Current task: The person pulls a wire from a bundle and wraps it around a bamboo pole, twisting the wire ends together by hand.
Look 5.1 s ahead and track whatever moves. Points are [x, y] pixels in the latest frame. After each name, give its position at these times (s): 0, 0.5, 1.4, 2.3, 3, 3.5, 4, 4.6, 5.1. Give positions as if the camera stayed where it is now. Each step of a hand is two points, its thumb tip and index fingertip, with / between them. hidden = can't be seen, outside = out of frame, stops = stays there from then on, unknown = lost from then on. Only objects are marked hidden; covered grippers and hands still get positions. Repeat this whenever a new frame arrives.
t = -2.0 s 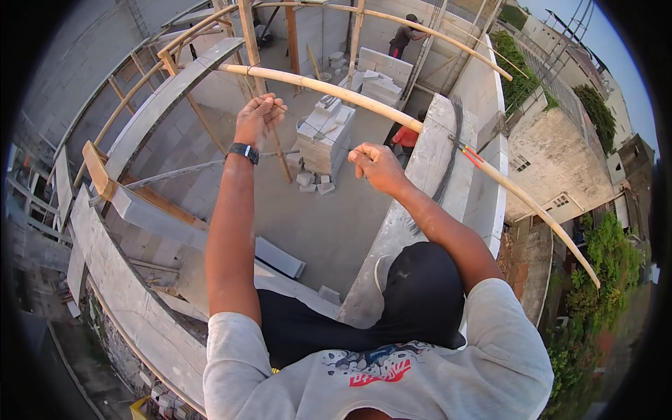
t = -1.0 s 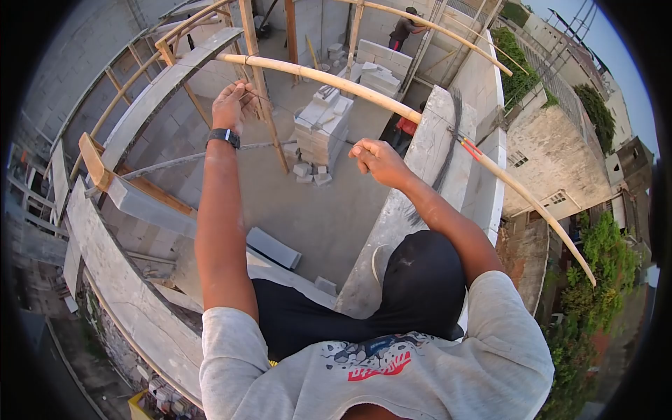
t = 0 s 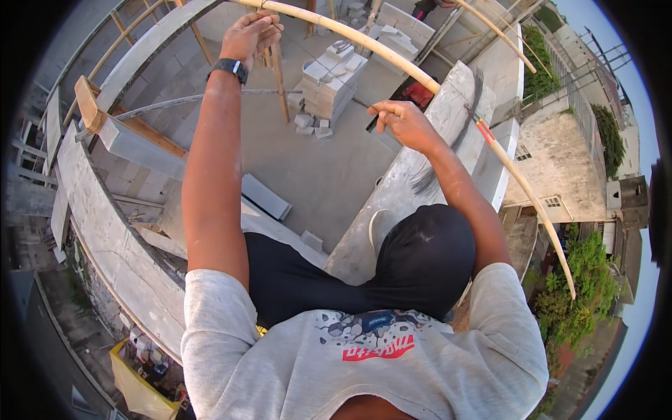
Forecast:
thin bent tie wire: [331, 71] [338, 69] [350, 67] [377, 90] [362, 88] [361, 97] [353, 105] stops
left hand: [267, 17]/[269, 13] [279, 19]/[281, 17] [324, 32]/[317, 26] [353, 39]/[348, 33] [317, 27]/[322, 27] [299, 25]/[302, 26] [297, 36]/[300, 37] stops
right hand: [384, 113]/[372, 112] [382, 115]/[375, 116] [372, 108]/[364, 109] [379, 96]/[371, 94] [362, 93]/[355, 90] [363, 93]/[365, 83] [465, 391]/[425, 393] [500, 366]/[476, 384] [473, 364]/[450, 391]

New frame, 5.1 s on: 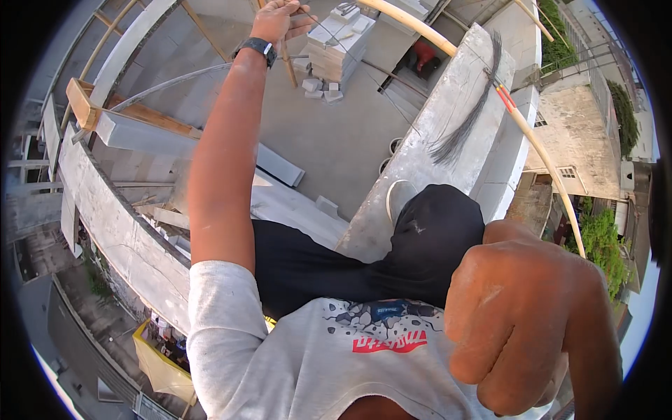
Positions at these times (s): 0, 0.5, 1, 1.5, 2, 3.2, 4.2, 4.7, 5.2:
thin bent tie wire: [365, 71] [363, 68] [419, 76] [404, 45] [397, 51] [160, 194] [143, 260] hidden hidden
left hand: [293, 2]/[297, 4] outside/[293, 1] outside outside outside [126, 175]/[126, 168] [186, 286]/[184, 290] [190, 207]/[176, 202] [324, 134]/[327, 112]
right hand: [492, 371]/[467, 405] [366, 257]/[289, 256] [413, 49]/[415, 33] [396, 41]/[387, 36] [392, 54]/[384, 59] [343, 134]/[330, 114] [310, 143]/[303, 128] [367, 106]/[372, 98] [460, 143]/[460, 148]

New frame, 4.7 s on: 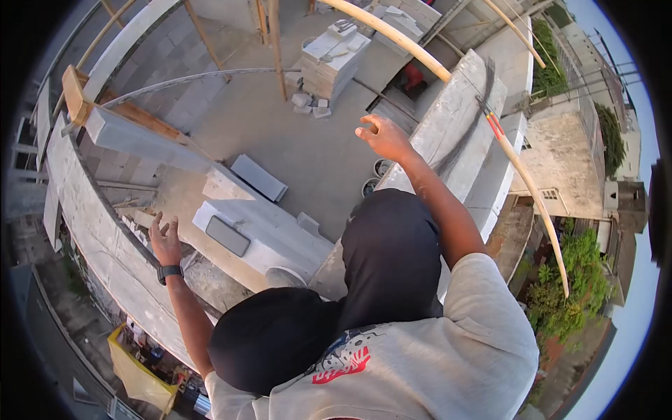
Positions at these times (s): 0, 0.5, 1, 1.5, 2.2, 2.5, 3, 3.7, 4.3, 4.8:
thin dark tie wire strand: hidden hidden hidden hidden [434, 220] [424, 316] hidden hidden outside [319, 26]
left hand: [174, 219]/[160, 212] [315, 157]/[320, 134] [438, 191]/[438, 176] [436, 185]/[439, 171] unknown
right hand: [360, 131]/[365, 122] [447, 169]/[447, 174] [447, 167]/[444, 173] [448, 170]/[444, 171] [429, 282]/[426, 288] [452, 368]/[451, 369] [561, 258]/[559, 259] [642, 181]/[645, 181] outside [338, 31]/[340, 29]

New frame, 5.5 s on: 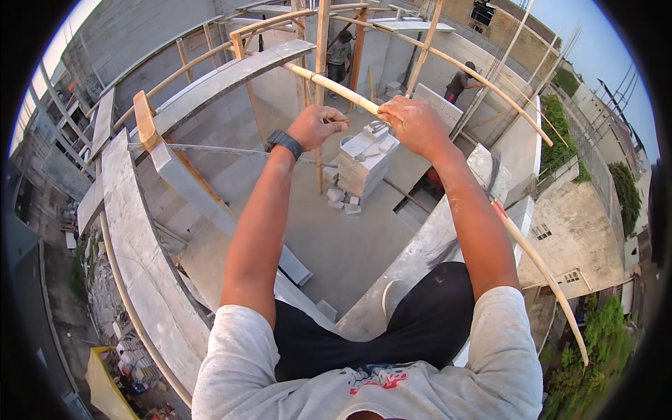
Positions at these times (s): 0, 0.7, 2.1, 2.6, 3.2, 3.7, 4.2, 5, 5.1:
thin dark tie wire strand: [362, 119] [376, 124] [372, 123] [368, 126] [368, 132] [368, 135] [378, 125] [373, 133] [372, 133]
left hand: [347, 126]/[346, 123] [369, 133]/[370, 133] [364, 129]/[366, 130] [360, 132]/[363, 131] [358, 137]/[361, 139] [356, 138]/[358, 139] [365, 129]/[367, 128] [362, 139]/[364, 141] [361, 139]/[363, 142]
right hand: [385, 118]/[383, 114] [384, 128]/[380, 115] [387, 122]/[380, 95] [381, 126]/[382, 120] [378, 137]/[377, 130] [372, 135]/[375, 132] [387, 128]/[387, 134] [377, 137]/[381, 131] [376, 138]/[380, 133]

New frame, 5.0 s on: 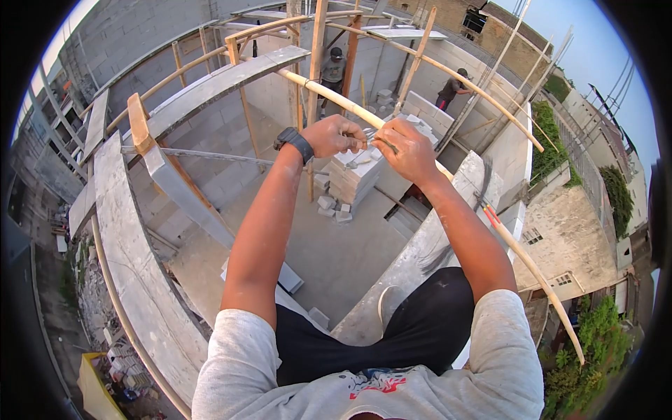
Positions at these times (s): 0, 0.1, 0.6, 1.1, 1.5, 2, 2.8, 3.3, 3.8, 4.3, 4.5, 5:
thin dark tie wire strand: [372, 140] [371, 140] [378, 137] [378, 132] [378, 132] [382, 132] [382, 129] [379, 129] [378, 128] [378, 127] [377, 128] [382, 132]
left hand: [360, 146]/[362, 148] [359, 146]/[361, 148] [370, 141]/[371, 138] [370, 133]/[370, 131] [363, 131]/[365, 128] [366, 128]/[368, 127] [364, 129]/[369, 126] [364, 127]/[368, 125] [366, 124]/[369, 121] [368, 126]/[369, 123] stops
right hand: [376, 144]/[380, 138] [375, 145]/[378, 140] [384, 145]/[384, 148] [384, 131]/[393, 135] [384, 143]/[390, 135] [394, 132]/[388, 141] [388, 137]/[387, 141] [385, 133]/[389, 139] [386, 130]/[397, 132] [387, 128]/[400, 128] [386, 132]/[400, 132] [388, 136]/[394, 148]

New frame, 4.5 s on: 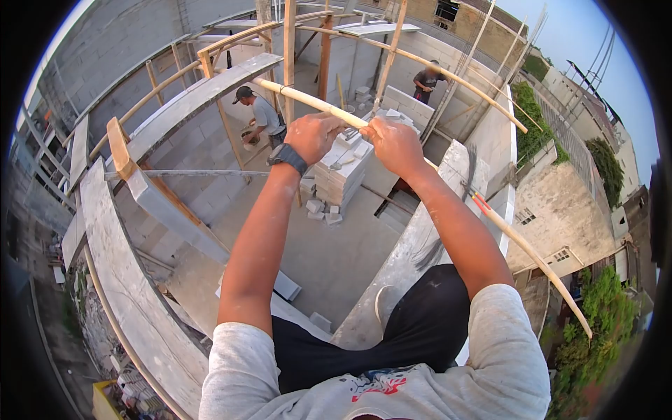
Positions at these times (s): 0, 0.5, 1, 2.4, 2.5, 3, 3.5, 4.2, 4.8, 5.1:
thin dark tie wire strand: [352, 130] [358, 134] [353, 133] [353, 149] [353, 148] [348, 141] [351, 152] [334, 160] [337, 163] [329, 177]
left hand: [341, 129]/[342, 125] [343, 133]/[344, 129] [340, 134]/[339, 131] [339, 145]/[341, 140] [339, 147]/[342, 141] [332, 143]/[333, 142] [346, 156]/[346, 155] [327, 143]/[324, 167] [322, 146]/[301, 138] [316, 151]/[305, 152]
right hand: [362, 133]/[376, 132] [364, 137]/[371, 149] [363, 140]/[373, 137] [358, 147]/[355, 157] [354, 150]/[355, 160] [360, 146]/[364, 145] [354, 154]/[361, 153] [345, 160]/[348, 158] [345, 169]/[351, 168] [338, 182]/[339, 182]

